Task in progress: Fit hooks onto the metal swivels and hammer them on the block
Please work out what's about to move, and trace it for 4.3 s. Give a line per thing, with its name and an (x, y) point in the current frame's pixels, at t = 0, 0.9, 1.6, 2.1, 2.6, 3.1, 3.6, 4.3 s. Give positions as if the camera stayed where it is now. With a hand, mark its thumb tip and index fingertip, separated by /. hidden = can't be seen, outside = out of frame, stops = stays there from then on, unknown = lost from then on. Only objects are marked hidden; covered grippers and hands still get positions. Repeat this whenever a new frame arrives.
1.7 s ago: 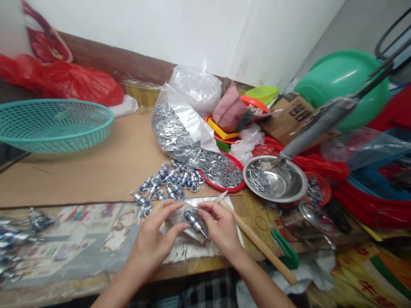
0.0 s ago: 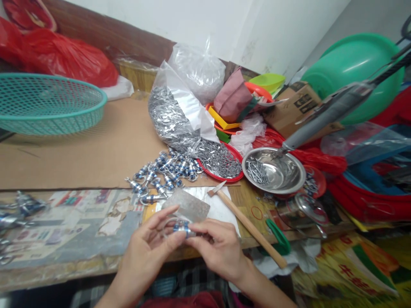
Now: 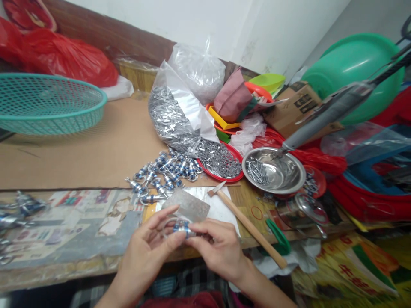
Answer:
wooden-handled hammer: (246, 222) (246, 222) (246, 226) (235, 223) (232, 235) (235, 220) stops
left hand: (182, 228)/(177, 209) (186, 223)/(166, 199) (186, 224)/(165, 199) (186, 224)/(166, 199) (186, 224)/(165, 200) (176, 223)/(175, 224) (182, 225)/(185, 223) (182, 232)/(186, 228)
right hand: (187, 241)/(184, 234) (210, 184)/(207, 186) (207, 201)/(202, 199) (229, 224)/(222, 204) (223, 231)/(212, 213) (223, 175)/(219, 173) (225, 168)/(220, 165) (192, 229)/(187, 223)

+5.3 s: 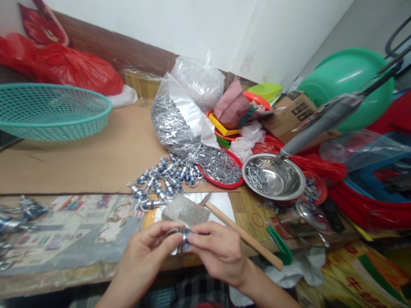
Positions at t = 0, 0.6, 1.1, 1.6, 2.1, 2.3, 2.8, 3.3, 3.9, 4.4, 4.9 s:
wooden-handled hammer: (239, 230) (239, 230) (239, 230) (239, 230) (235, 232) (233, 237) (235, 223) (235, 230) stops
left hand: (183, 237)/(184, 228) (185, 228)/(173, 208) (185, 230)/(171, 205) (184, 231)/(171, 205) (185, 231)/(170, 205) (186, 231)/(170, 205) (185, 232)/(183, 225) (177, 227)/(178, 225) (178, 237)/(177, 218) (181, 237)/(183, 242) (187, 242)/(185, 224)
right hand: (194, 247)/(183, 243) (224, 174)/(216, 171) (193, 220)/(184, 224) (206, 229)/(191, 221) (225, 231)/(218, 214) (224, 241)/(209, 220) (220, 219)/(215, 205) (227, 171)/(220, 169) (182, 236)/(177, 235) (200, 256)/(186, 250) (200, 243)/(188, 241)

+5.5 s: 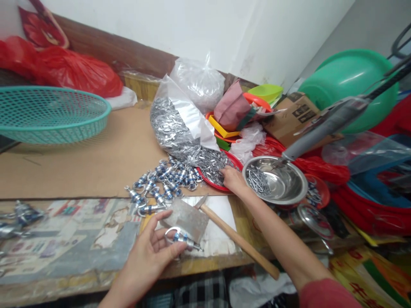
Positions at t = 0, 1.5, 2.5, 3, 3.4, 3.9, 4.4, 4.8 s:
wooden-handled hammer: (234, 235) (234, 235) (236, 244) (229, 244) (230, 229) (238, 242) stops
blue-banded metal swivel: (183, 240) (183, 239) (183, 239) (176, 241) (101, 227) outside stops
blue-banded metal swivel: (134, 195) (134, 195) (134, 195) (134, 195) (134, 195) (134, 206) (155, 208) (172, 227)
left hand: (186, 241)/(171, 215) (184, 239)/(170, 211) (183, 240)/(168, 211) (168, 236)/(155, 208) unknown
right hand: (226, 178)/(219, 176) (182, 226)/(178, 231) (230, 245)/(218, 224) (228, 240)/(221, 221) (223, 224)/(221, 215) (218, 179)/(217, 175) (212, 172)/(208, 173) (179, 211)/(171, 212)

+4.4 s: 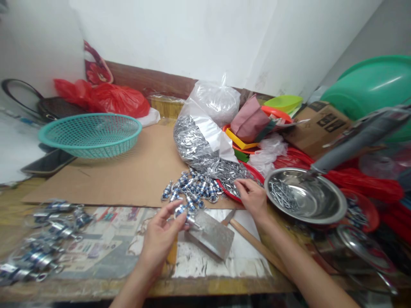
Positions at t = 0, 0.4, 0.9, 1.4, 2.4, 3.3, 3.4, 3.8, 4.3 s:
wooden-handled hammer: (259, 246) (259, 246) (259, 246) (259, 246) (259, 246) (259, 246) (259, 246) (271, 253) (266, 258)
blue-banded metal swivel: (184, 216) (201, 237) (204, 250) (207, 262) (210, 252) stops
left hand: (184, 210)/(179, 199) (200, 240)/(195, 226) (208, 251)/(206, 245) (201, 251)/(204, 257) (208, 247)/(192, 224) (205, 246)/(186, 228) stops
right hand: (233, 183)/(229, 183) (207, 221)/(200, 222) (216, 249)/(206, 254) (223, 281)/(210, 276) (246, 190)/(242, 189) (212, 242)/(207, 247) (208, 242)/(202, 245) (234, 227)/(229, 219) (251, 257)/(240, 234)

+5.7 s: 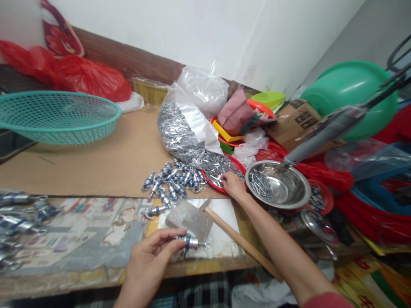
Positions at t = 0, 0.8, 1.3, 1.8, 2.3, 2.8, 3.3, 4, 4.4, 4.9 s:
left hand: (184, 237)/(184, 233) (186, 246)/(189, 225) (187, 242)/(191, 241) (190, 240)/(178, 215) (188, 236)/(174, 217) stops
right hand: (224, 179)/(221, 180) (199, 242)/(190, 250) (206, 262)/(191, 258) (200, 226)/(195, 225) (225, 183)/(221, 180) (224, 178)/(220, 177) (186, 229)/(181, 235) (189, 231)/(182, 228) (215, 223)/(212, 213) (230, 240)/(219, 220)

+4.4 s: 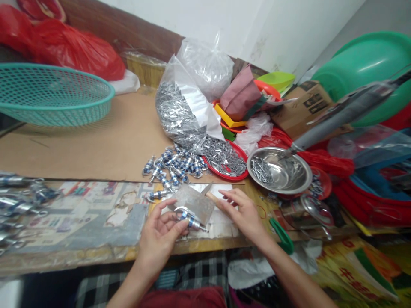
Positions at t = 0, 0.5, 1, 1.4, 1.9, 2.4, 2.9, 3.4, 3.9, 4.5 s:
blue-banded metal swivel: (191, 221) (191, 221) (191, 220) (191, 221) (195, 228) (200, 238) (192, 229) (197, 233) (196, 231) (193, 224)
left hand: (189, 219)/(176, 201) (188, 219)/(175, 200) (189, 220)/(182, 206) (183, 222)/(185, 218) unknown
right hand: (216, 207)/(213, 197) (231, 221)/(222, 203) (233, 226)/(224, 207) (225, 177)/(222, 172) (221, 165)/(219, 163) (216, 171)/(213, 171) (211, 226)/(195, 238) (212, 247)/(199, 244) (205, 238)/(195, 236) (226, 171)/(218, 171)

